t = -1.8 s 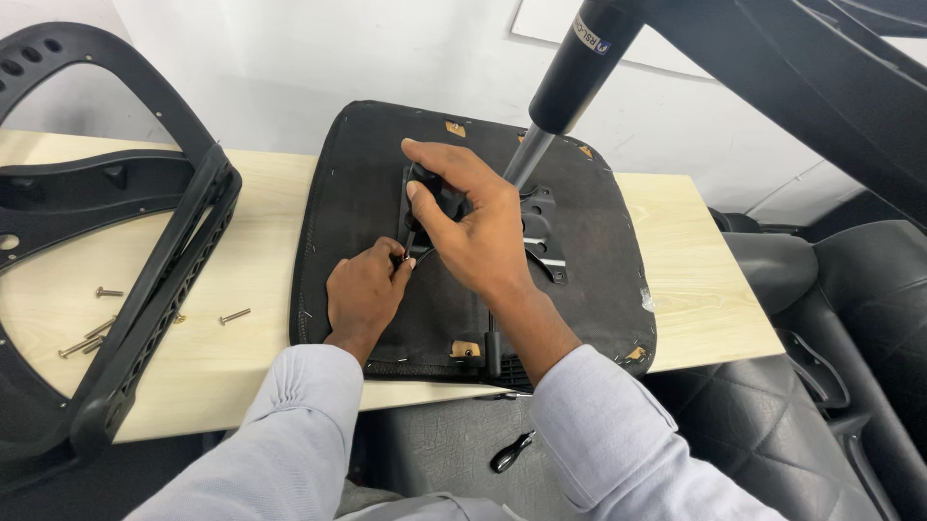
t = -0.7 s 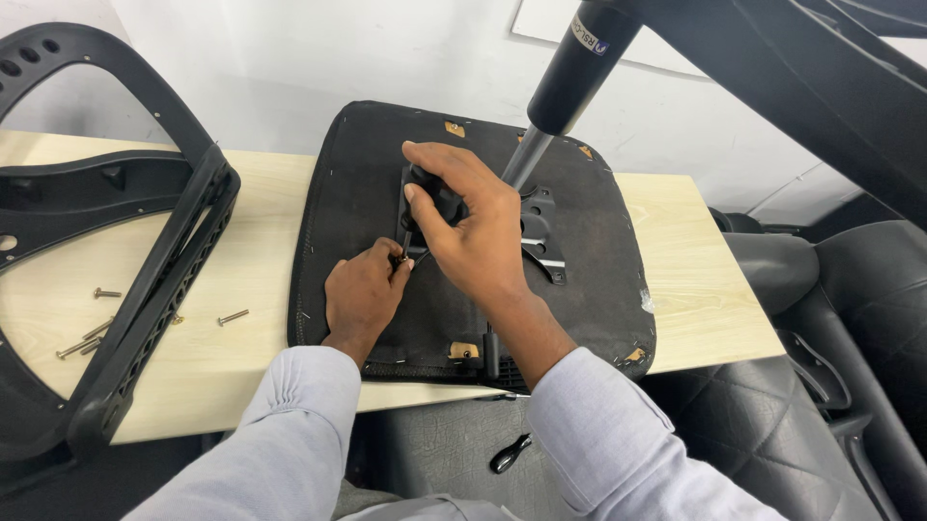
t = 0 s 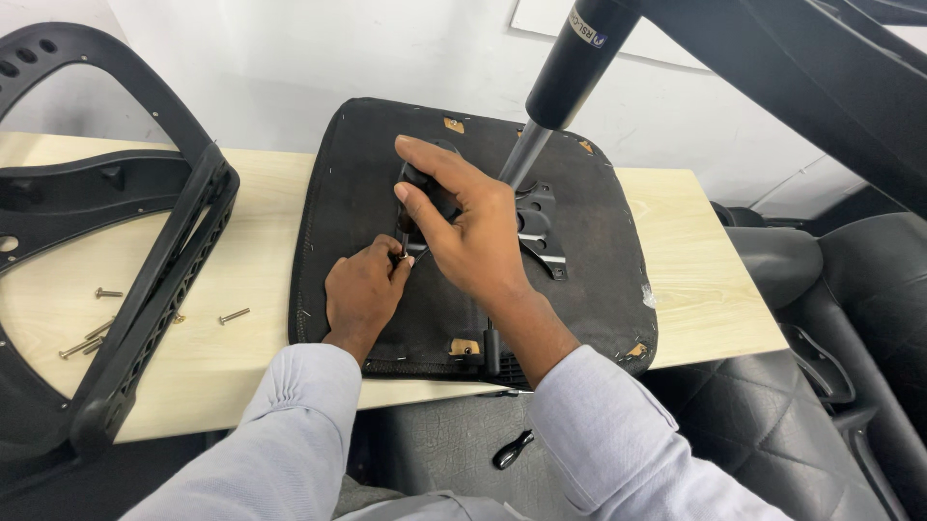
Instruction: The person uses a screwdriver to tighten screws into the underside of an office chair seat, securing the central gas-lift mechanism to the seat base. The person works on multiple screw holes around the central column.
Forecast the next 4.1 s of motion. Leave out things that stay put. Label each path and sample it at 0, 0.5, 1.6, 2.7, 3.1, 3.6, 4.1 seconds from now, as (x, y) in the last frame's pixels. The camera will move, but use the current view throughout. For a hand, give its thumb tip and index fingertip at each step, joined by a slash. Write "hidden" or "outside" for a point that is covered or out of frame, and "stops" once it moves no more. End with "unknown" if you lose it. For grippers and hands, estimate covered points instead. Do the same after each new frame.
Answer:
right hand: (399, 191)/(401, 144) (405, 189)/(409, 141) (396, 188)/(399, 144) (390, 194)/(393, 142) (407, 188)/(398, 134) (401, 185)/(405, 142) (389, 196)/(380, 150)

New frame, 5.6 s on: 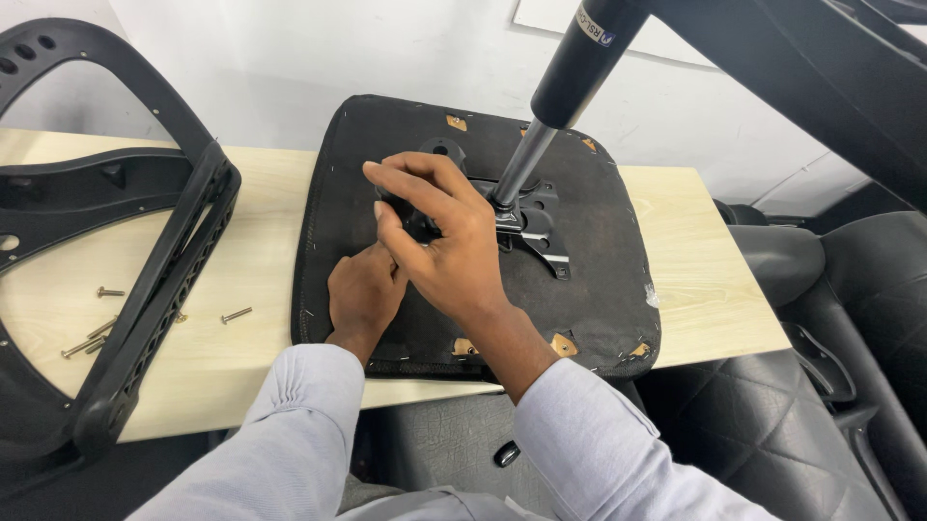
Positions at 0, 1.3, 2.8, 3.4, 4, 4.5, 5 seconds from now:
large black-handled screwdriver: (397, 211) (425, 202) (435, 230) (420, 205) (429, 201) (417, 203) (420, 205)
right hand: (381, 207)/(367, 168) (424, 188)/(421, 137) (424, 151)/(456, 227) (386, 189)/(429, 174) (417, 202)/(419, 131) (390, 198)/(401, 147) (407, 195)/(410, 141)

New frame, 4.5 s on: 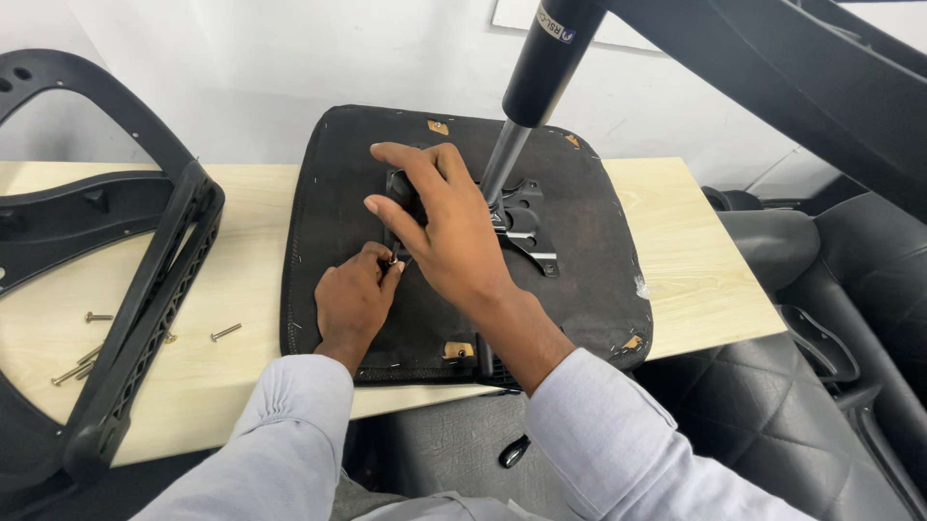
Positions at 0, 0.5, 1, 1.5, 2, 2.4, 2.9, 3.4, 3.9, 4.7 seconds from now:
right hand: (373, 204)/(380, 153) (389, 200)/(387, 147) (391, 196)/(387, 142) (396, 194)/(384, 143) (392, 187)/(385, 137) (385, 183)/(385, 135) (390, 190)/(399, 143) (400, 195)/(413, 148) (389, 200)/(392, 145) (401, 187)/(399, 130)

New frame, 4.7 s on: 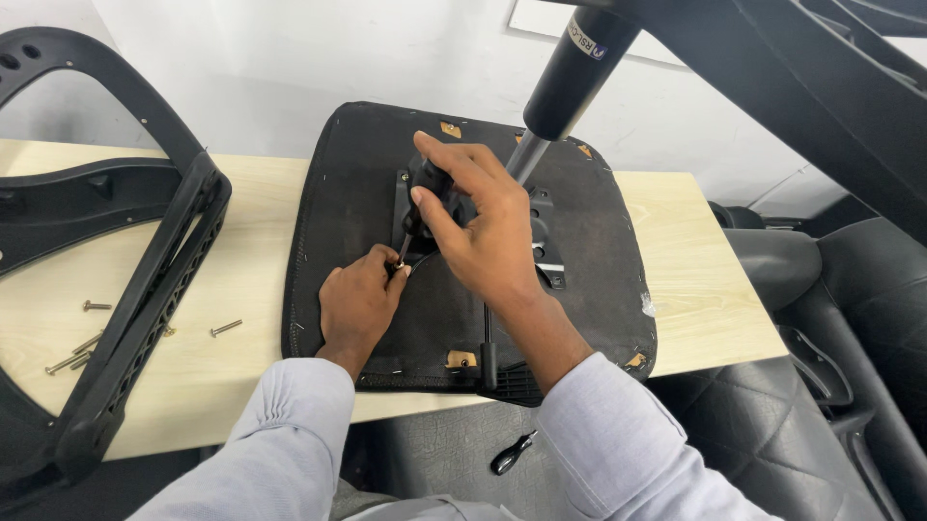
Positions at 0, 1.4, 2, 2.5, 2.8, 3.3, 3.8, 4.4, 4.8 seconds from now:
large black-handled screwdriver: (420, 205) (413, 215) (434, 209) (442, 214) (427, 219) (425, 216) (430, 212) stops
right hand: (417, 193)/(419, 135) (390, 203)/(398, 162) (430, 187)/(431, 151) (443, 190)/(453, 151) (417, 205)/(416, 161) (421, 208)/(414, 156) (429, 198)/(425, 150) (420, 198)/(421, 142) (420, 194)/(424, 144)

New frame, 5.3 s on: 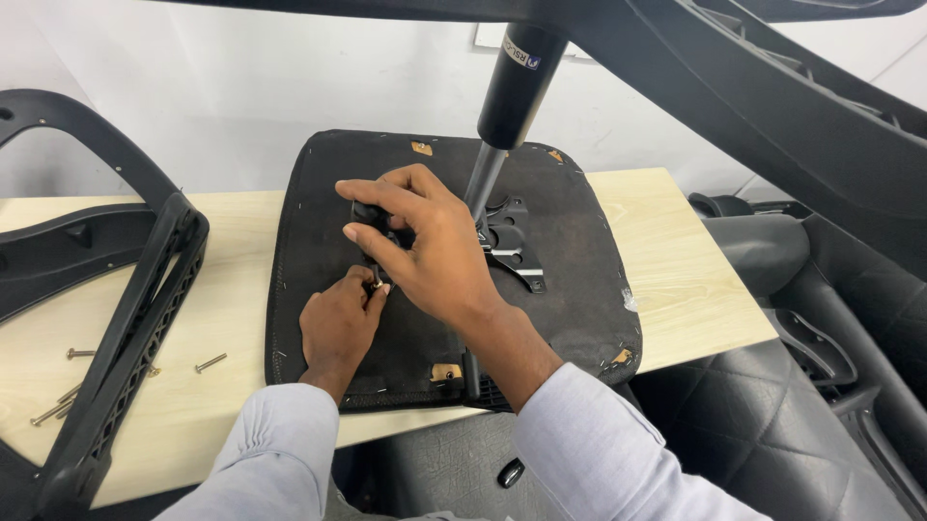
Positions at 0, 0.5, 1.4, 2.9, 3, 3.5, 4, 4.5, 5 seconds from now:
right hand: (355, 235)/(346, 190) (351, 232)/(342, 186) (353, 220)/(358, 180) (380, 210)/(382, 152) (380, 212)/(372, 160) (360, 228)/(339, 180) (362, 226)/(351, 180) (341, 249)/(328, 201) (337, 252)/(332, 203)

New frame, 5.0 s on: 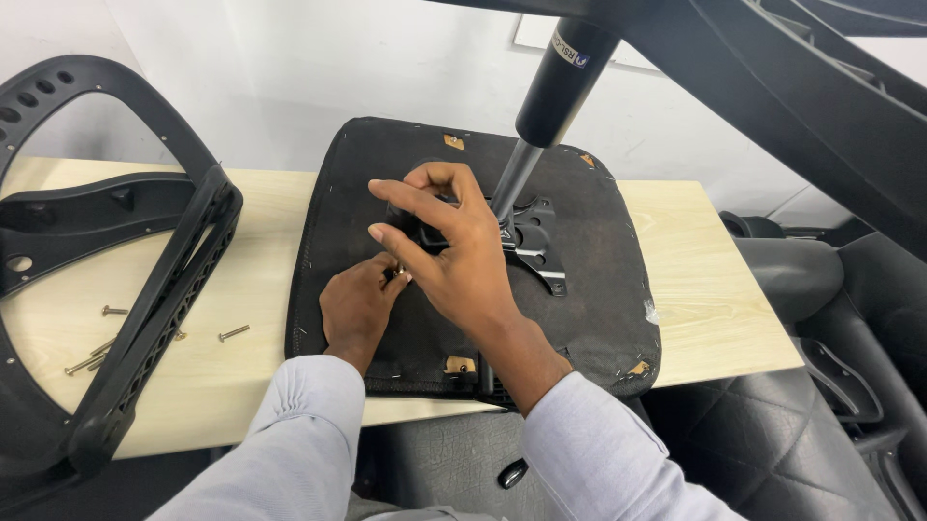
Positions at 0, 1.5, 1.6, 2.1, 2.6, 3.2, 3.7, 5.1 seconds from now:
large black-handled screwdriver: (403, 230) (389, 219) (393, 218) (391, 218) (377, 222) (380, 222) (382, 222) (375, 241)
metal screw: (401, 271) hidden hidden (384, 283) hidden hidden hidden hidden
right hand: (375, 234)/(376, 185) (376, 222)/(367, 159) (383, 216)/(370, 158) (377, 214)/(370, 157) (362, 219)/(350, 172) (367, 217)/(356, 170) (365, 216)/(355, 167) (350, 241)/(343, 201)

